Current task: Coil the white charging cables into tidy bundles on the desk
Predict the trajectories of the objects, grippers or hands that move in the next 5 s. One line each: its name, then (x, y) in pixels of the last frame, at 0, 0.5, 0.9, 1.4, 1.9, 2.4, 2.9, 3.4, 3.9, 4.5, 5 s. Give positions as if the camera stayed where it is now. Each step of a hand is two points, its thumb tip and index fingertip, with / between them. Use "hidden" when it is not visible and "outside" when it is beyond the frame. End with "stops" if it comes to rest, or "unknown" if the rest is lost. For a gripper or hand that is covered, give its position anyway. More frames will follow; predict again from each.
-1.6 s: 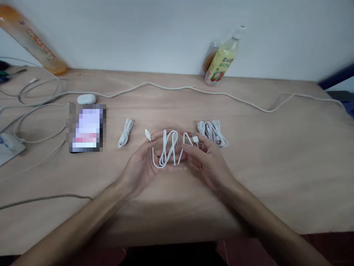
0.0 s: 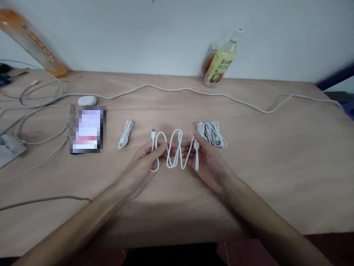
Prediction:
white USB charging cable: (175, 150) (171, 144) (171, 143) (174, 144) (174, 147) (173, 146) (172, 149) (173, 146) (181, 143) (181, 143) (177, 148)
left hand: (169, 142)/(173, 151) (160, 136)/(166, 122) (157, 134)/(163, 122) (159, 137)/(170, 136) (174, 146)/(173, 141) (169, 141)/(164, 147) (172, 143)/(167, 152) (161, 138)/(167, 142) (164, 135)/(176, 130) (163, 137)/(171, 124) (172, 146)/(179, 127)
right hand: (190, 132)/(180, 146) (184, 136)/(177, 137) (193, 132)/(189, 145) (190, 132)/(188, 144) (178, 147)/(177, 144) (179, 144)/(180, 139) (172, 157)/(171, 151) (185, 138)/(183, 139) (197, 130)/(195, 135) (192, 133)/(194, 139) (188, 137)/(190, 140)

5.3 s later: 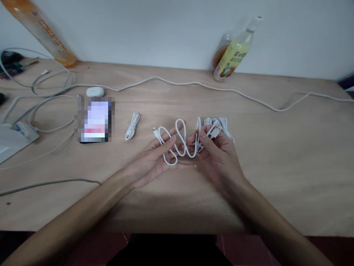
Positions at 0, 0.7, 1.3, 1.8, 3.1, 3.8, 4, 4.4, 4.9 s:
white USB charging cable: (184, 140) (186, 140) (186, 139) (182, 137) (178, 137) (179, 138) (179, 138) (180, 138) (177, 136)
left hand: (176, 136)/(182, 122) (174, 134)/(185, 120) (178, 135)/(189, 127) (171, 131)/(182, 121) (167, 128)/(180, 120) (167, 129)/(180, 122) (168, 130)/(181, 123) (171, 132)/(183, 121) (167, 130)/(178, 119)
right hand: (198, 130)/(198, 134) (199, 128)/(199, 132) (199, 129)/(198, 133) (196, 129)/(196, 133) (196, 133)/(190, 127) (205, 134)/(194, 124) (205, 132)/(194, 124) (202, 130)/(191, 124) (194, 140)/(187, 127)

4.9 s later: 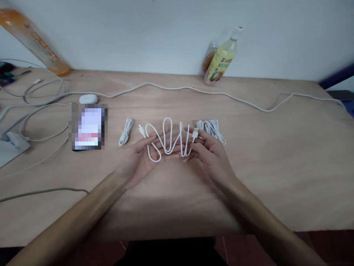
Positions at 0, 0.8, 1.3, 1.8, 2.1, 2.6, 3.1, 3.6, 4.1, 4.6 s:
left hand: (159, 134)/(171, 123) (161, 141)/(175, 129) (160, 137)/(177, 130) (160, 138)/(179, 137) (161, 137)/(179, 137) (156, 136)/(171, 127) (156, 134)/(170, 127) (154, 135)/(172, 129) (159, 138)/(167, 122) (164, 143)/(175, 129)
right hand: (186, 144)/(180, 131) (194, 134)/(188, 129) (192, 133)/(190, 128) (189, 134)/(189, 130) (189, 133)/(187, 127) (193, 130)/(189, 127) (194, 131)/(191, 129) (194, 130)/(191, 129) (195, 130)/(193, 125) (195, 130)/(193, 127)

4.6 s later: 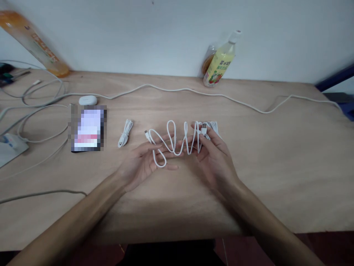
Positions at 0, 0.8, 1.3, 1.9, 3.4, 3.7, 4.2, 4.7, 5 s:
white USB charging cable: (175, 140) (175, 139) (175, 140) (174, 142) (171, 142) (170, 142) (169, 142) (168, 138) (169, 138)
left hand: (163, 144)/(174, 131) (161, 135)/(173, 129) (160, 138)/(172, 128) (159, 138)/(170, 126) (157, 137)/(165, 121) (156, 137)/(164, 121) (156, 136)/(165, 121) (152, 134)/(157, 119) (153, 134)/(159, 119)
right hand: (195, 132)/(193, 128) (198, 130)/(197, 127) (196, 132)/(196, 129) (194, 133)/(194, 129) (188, 136)/(185, 132) (187, 135)/(185, 133) (185, 137)/(178, 139) (191, 132)/(187, 134) (195, 130)/(190, 130)

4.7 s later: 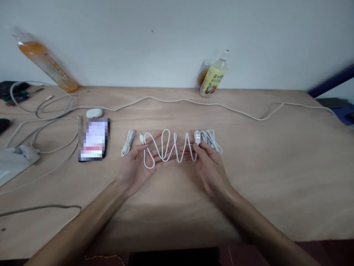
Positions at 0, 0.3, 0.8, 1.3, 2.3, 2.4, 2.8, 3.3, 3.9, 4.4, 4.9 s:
white USB charging cable: (169, 147) (170, 147) (171, 146) (170, 147) (168, 162) (168, 163) (169, 164) (173, 186) (176, 173) (177, 172) (176, 177)
left hand: (153, 143)/(159, 129) (154, 144)/(160, 129) (153, 145)/(159, 129) (150, 144)/(159, 130) (168, 154)/(176, 161) (180, 168)/(176, 169) (186, 183)/(178, 177) (168, 206)/(173, 198) (182, 167)/(173, 178) (177, 166)/(181, 174) (181, 167)/(176, 185)
right hand: (190, 141)/(186, 143) (193, 139)/(189, 139) (199, 137)/(195, 139) (195, 140)/(191, 140) (169, 164)/(168, 162) (167, 167)/(166, 164) (172, 164)/(171, 159) (167, 185)/(167, 184) (180, 160)/(183, 177) (178, 160)/(179, 172) (177, 163)/(182, 181)

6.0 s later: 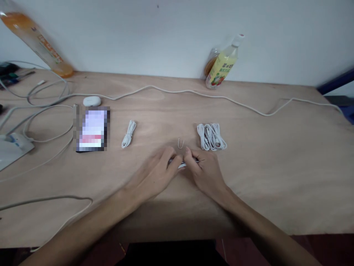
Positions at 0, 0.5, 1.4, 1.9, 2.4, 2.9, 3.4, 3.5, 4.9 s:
white USB charging cable: (182, 164) (180, 166) (182, 174) (183, 166) (185, 165) (182, 166) hidden hidden (183, 167)
left hand: (183, 165)/(179, 162) (185, 168)/(193, 166) (187, 165)/(182, 184) (185, 169)/(181, 170) (179, 164)/(180, 164) (182, 168)/(182, 174) (187, 166)/(194, 174) (187, 166)/(193, 175) (186, 169)/(192, 170)
right hand: (186, 150)/(195, 167) (183, 152)/(188, 170) (183, 157)/(191, 177) (185, 151)/(197, 170) (183, 150)/(194, 171) stops

